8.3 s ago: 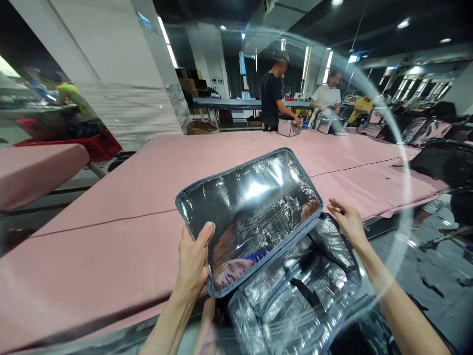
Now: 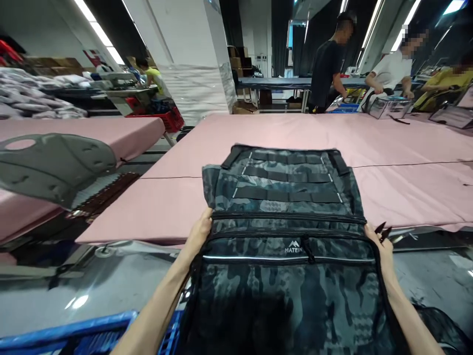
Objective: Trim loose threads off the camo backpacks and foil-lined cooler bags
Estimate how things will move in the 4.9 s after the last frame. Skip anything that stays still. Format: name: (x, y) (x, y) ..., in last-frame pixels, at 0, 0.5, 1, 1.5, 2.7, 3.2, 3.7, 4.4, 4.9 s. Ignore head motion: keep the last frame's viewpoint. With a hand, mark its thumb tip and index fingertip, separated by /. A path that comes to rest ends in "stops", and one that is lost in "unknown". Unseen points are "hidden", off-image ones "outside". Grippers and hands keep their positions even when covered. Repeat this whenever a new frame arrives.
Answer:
camo foil-lined cooler bag: (287, 242) (275, 230) (282, 227) (273, 229) (266, 243) (269, 234) stops
black thread snips: (383, 233) (340, 232) (339, 230) (344, 246) (354, 207) (349, 199) (345, 191) (308, 181) (307, 180)
right hand: (359, 226)/(351, 225) (333, 231)/(330, 222) (332, 230)/(330, 223) (327, 239)/(328, 222) (341, 206)/(346, 195) (338, 201)/(340, 189) (339, 193)/(341, 188) (314, 179)/(313, 178) (312, 180)/(312, 179)

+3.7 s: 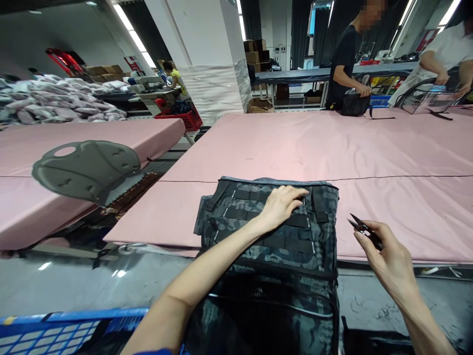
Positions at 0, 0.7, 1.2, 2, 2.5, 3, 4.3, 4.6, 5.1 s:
black thread snips: (365, 231) (317, 213) (316, 212) (333, 226) (330, 226) (359, 220) (343, 217) (337, 215) (339, 213)
left hand: (301, 201)/(306, 195) (302, 204)/(301, 208) (303, 204)/(303, 209) (323, 208)/(309, 218) (322, 210)/(309, 218) (318, 216)/(312, 205) (317, 204)/(315, 203) (319, 206)/(317, 207) (320, 205)/(315, 207)
right hand: (357, 233)/(360, 223) (325, 213)/(324, 210) (322, 213)/(322, 211) (344, 234)/(342, 228) (342, 230)/(340, 227) (355, 222)/(354, 215) (336, 220)/(336, 212) (333, 217)/(335, 210) (338, 215)/(339, 210)

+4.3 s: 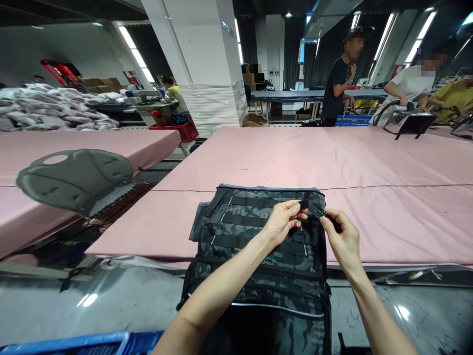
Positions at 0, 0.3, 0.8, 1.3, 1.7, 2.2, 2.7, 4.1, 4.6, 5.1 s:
black thread snips: (328, 217) (323, 215) (324, 213) (323, 211) (334, 209) (324, 212) (327, 216) (328, 216) (320, 213) (323, 212)
left hand: (305, 205)/(304, 205) (307, 207)/(305, 209) (307, 206)/(304, 209) (306, 205)/(303, 209) (306, 206)/(302, 210) (306, 206)/(302, 210) (311, 208)/(313, 210) (308, 208)/(305, 212) stops
right hand: (322, 219)/(322, 214) (319, 217)/(321, 211) (323, 215)/(324, 211) (322, 215)/(323, 210) (328, 211)/(328, 206) (325, 214)/(325, 210) (324, 219)/(325, 214) (327, 219)/(327, 214) (324, 214)/(322, 211) (325, 214)/(321, 211)

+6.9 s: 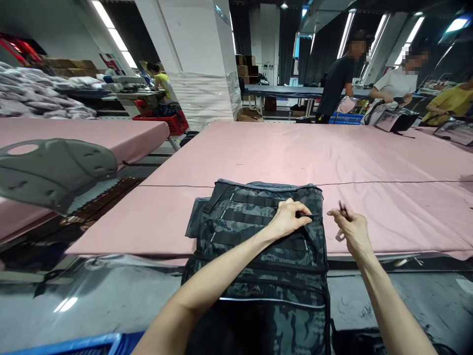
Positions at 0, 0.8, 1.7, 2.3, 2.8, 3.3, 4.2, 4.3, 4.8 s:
camo foil-lined cooler bag: (260, 268) (260, 268) (260, 268) (260, 268) (260, 268) (260, 268) (260, 268) (260, 268) (251, 248)
black thread snips: (344, 212) (327, 223) (326, 219) (324, 216) (330, 216) (286, 211) (211, 203) (209, 203) (204, 212)
left hand: (311, 221)/(312, 220) (309, 219)/(312, 217) (315, 208)/(315, 211) (299, 216)/(294, 223) (321, 221)/(316, 226) (213, 209)/(211, 198) (204, 213)/(207, 205) (203, 214)/(207, 205) (202, 209)/(207, 205)
right hand: (332, 208)/(330, 212) (326, 224)/(327, 222) (328, 223)/(327, 220) (315, 216)/(314, 213) (320, 217)/(318, 217) (289, 203)/(292, 194) (209, 203)/(215, 201) (208, 203)/(214, 202) (207, 207)/(203, 206)

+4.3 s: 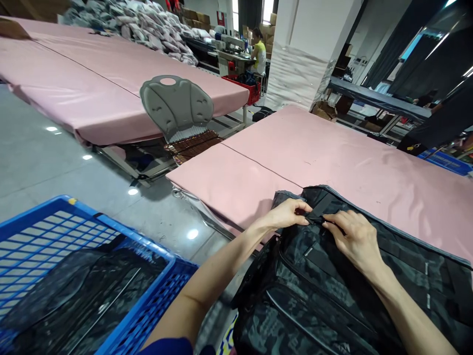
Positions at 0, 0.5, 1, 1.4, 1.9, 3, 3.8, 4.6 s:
camo foil-lined cooler bag: (344, 291) (343, 292) (354, 298) (360, 302) (368, 308) stops
black thread snips: (324, 220) (312, 226) (376, 211) (362, 215) (365, 219) (394, 222) (363, 228) (374, 236)
left hand: (307, 224)/(313, 217) (312, 221)/(313, 217) (341, 213)/(347, 207) (339, 213)/(345, 211) (340, 214)/(346, 213) (344, 210)/(347, 210) (335, 210)/(341, 214) (340, 215)/(342, 216)
right hand: (327, 222)/(326, 220) (319, 222)/(311, 217) (355, 210)/(350, 213) (370, 218)/(371, 212) (368, 222)/(370, 217) (391, 223)/(385, 218) (368, 233)/(369, 225) (376, 229)/(364, 233)

